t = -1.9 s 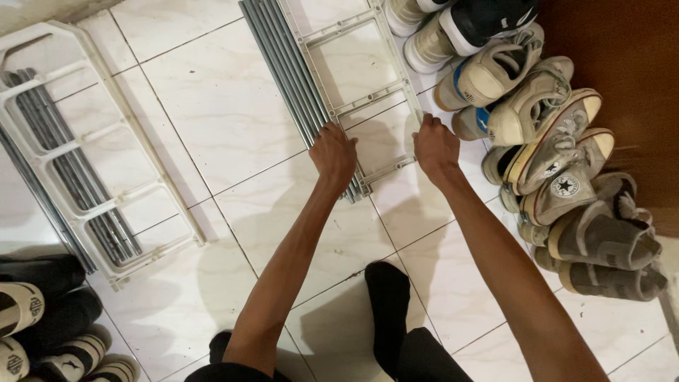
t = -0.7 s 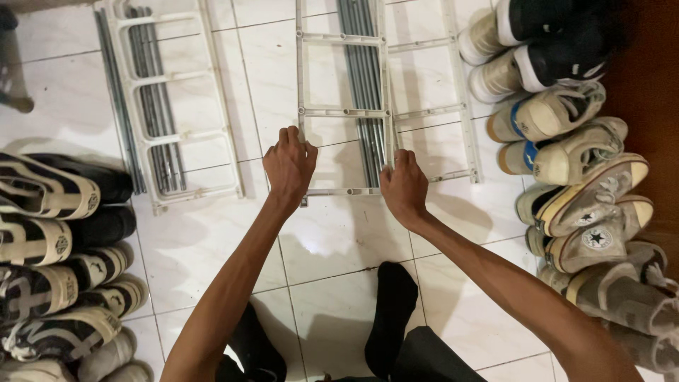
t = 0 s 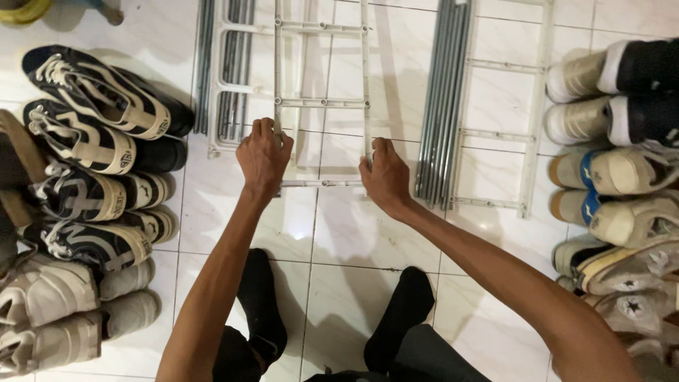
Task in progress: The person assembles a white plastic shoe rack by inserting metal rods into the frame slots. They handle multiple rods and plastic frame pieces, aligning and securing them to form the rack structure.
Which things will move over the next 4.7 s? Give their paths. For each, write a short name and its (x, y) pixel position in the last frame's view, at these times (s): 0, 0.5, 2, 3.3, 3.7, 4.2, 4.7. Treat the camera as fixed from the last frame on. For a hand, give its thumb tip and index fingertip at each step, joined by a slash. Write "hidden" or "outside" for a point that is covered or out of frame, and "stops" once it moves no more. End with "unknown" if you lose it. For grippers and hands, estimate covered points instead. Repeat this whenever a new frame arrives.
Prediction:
white plastic rack side frame: (321, 48) (256, 55) (242, 54) stops
bundle of gray metal rods: (446, 95) (446, 95) (446, 95) (427, 86) (434, 87) (430, 87) (429, 77)
gray metal rod: hidden hidden hidden hidden hidden (482, 109) (502, 113)
left hand: (280, 134)/(273, 130) (220, 140)/(210, 135) (386, 144)/(387, 130) (393, 177)/(403, 154) (395, 177)/(402, 156) (453, 208)/(461, 185) (442, 201)/(444, 181)
right hand: (362, 158)/(374, 146) (303, 160)/(314, 147) (422, 159)/(437, 153) (407, 153)/(416, 152) (409, 151)/(420, 149) (482, 175)/(487, 174) (495, 185)/(499, 184)

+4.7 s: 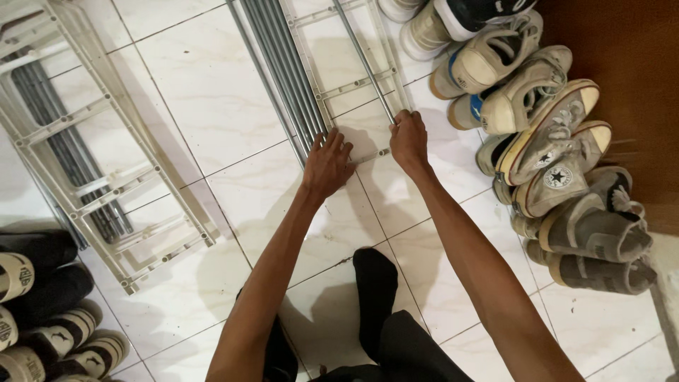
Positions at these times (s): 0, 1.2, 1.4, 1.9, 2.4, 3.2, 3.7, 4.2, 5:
white plastic rack side frame: (335, 27) (290, 45) (287, 50) (287, 55) (282, 43) (276, 32) (283, 29) (279, 31) (276, 37)
bundle of gray metal rods: (278, 55) (229, 76) (220, 89) (214, 93) (209, 78) (198, 60) (197, 41) (190, 39) (186, 55)
gray metal rod: (361, 55) (307, 74) (303, 73) (298, 70) (258, 61) (232, 47) (236, 46) (234, 31) (309, 30)
left hand: (354, 166)/(346, 146) (292, 178)/(277, 165) (279, 174)/(264, 160) (249, 162)/(249, 151) (234, 151)/(235, 134) (215, 131)/(193, 106) (210, 118)/(195, 85) (200, 111)/(189, 82) (264, 141)/(253, 117)
right hand: (393, 125)/(396, 122) (340, 127)/(344, 125) (335, 128)/(339, 126) (321, 119)/(323, 117) (312, 112)/(315, 109) (303, 99)/(308, 99) (303, 97)/(308, 96) (302, 89)/(307, 89) (295, 72)/(298, 67)

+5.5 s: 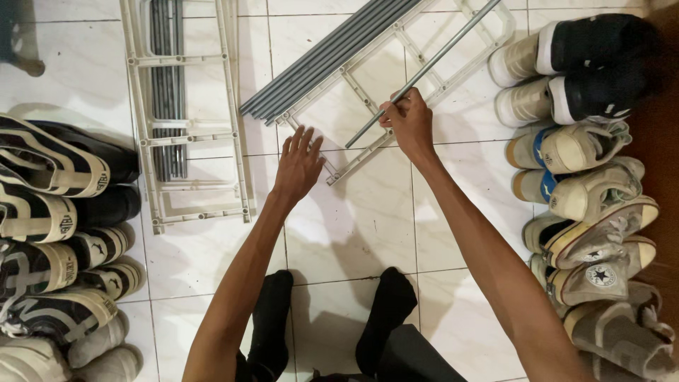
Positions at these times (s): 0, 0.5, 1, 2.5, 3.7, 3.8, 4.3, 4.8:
gray metal rod: (424, 70) (385, 77) (394, 87) (349, 64) (332, 145) (314, 155) (301, 168) (308, 157)
left hand: (323, 159)/(319, 137) (320, 163)/(318, 143) (320, 156)/(319, 143) (335, 182)/(340, 165) (339, 163)/(338, 157) stops
right hand: (389, 104)/(392, 100) (361, 113)/(368, 109) (371, 121)/(379, 120) (342, 144)/(354, 137) (338, 161)/(344, 160) (334, 161)/(340, 162) (332, 165)/(339, 163) (333, 159)/(342, 154)

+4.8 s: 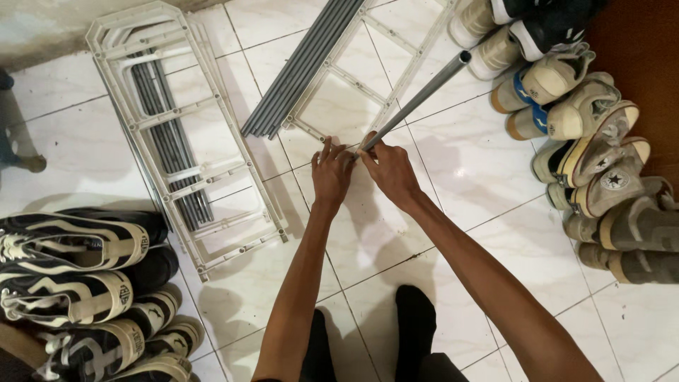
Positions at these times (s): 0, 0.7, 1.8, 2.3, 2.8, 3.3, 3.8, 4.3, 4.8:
gray metal rod: (412, 104) (459, 101) stops
gray metal rod: hidden hidden hidden (326, 74) (356, 66) (357, 52) (356, 51) (372, 51) (377, 51)
left hand: (354, 162)/(350, 156) (308, 131)/(306, 122) (286, 123)/(289, 125) (311, 154)/(308, 150) (330, 149)/(327, 142) (327, 137)/(326, 134) (334, 137)/(334, 135) stops
right hand: (360, 151)/(366, 144) (341, 182)/(350, 183) (327, 161)/(333, 159) (320, 149)/(327, 135) (332, 141)/(337, 134) (334, 121)/(335, 111) (336, 123)/(336, 120) (338, 127)/(338, 123) (338, 128)/(337, 125)

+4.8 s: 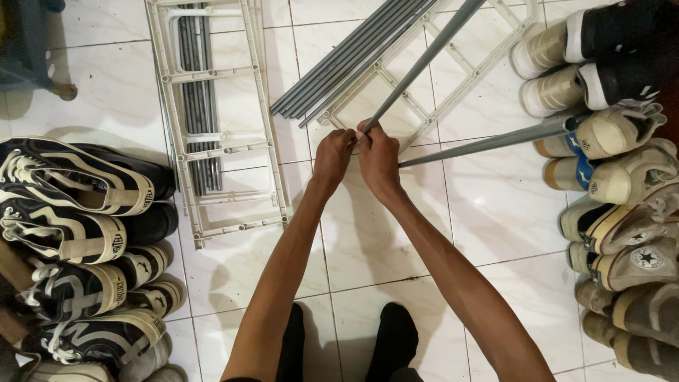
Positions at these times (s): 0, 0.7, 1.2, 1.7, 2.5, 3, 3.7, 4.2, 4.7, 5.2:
gray metal rod: (420, 64) (417, 80) (427, 74) (412, 84) (426, 95) (459, 87) stops
gray metal rod: hidden hidden hidden hidden hidden hidden (391, 49) (399, 45) (450, 35) (425, 35)
left hand: (354, 142)/(353, 138) (353, 143)/(352, 137) (353, 144)/(354, 141) (354, 144)/(352, 136) (337, 145)/(337, 125) (309, 122)/(309, 112) (324, 132)/(324, 128) (337, 132)/(335, 124) (340, 124)/(340, 116) (341, 125)/(342, 120)
right hand: (360, 132)/(361, 129) (357, 138)/(358, 134) (357, 136)/(360, 133) (355, 139)/(357, 138) (364, 143)/(365, 137) (363, 147)/(371, 160) (341, 144)/(346, 149) (344, 118)/(350, 114) (353, 112)/(355, 107) (352, 113)/(353, 109)

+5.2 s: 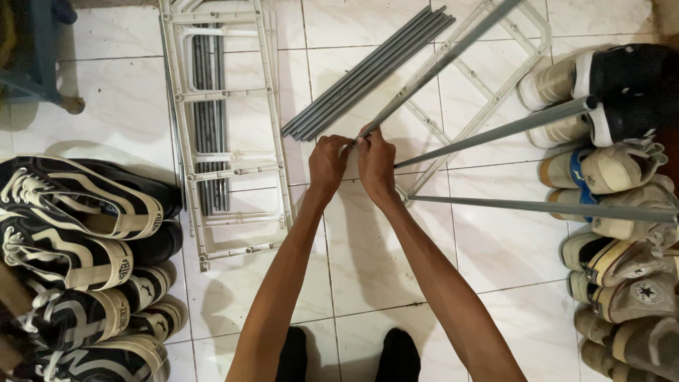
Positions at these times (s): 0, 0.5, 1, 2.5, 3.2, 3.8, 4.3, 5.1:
gray metal rod: (437, 66) (410, 75) (414, 95) (402, 70) (400, 74) (401, 65) (400, 66) (391, 76)

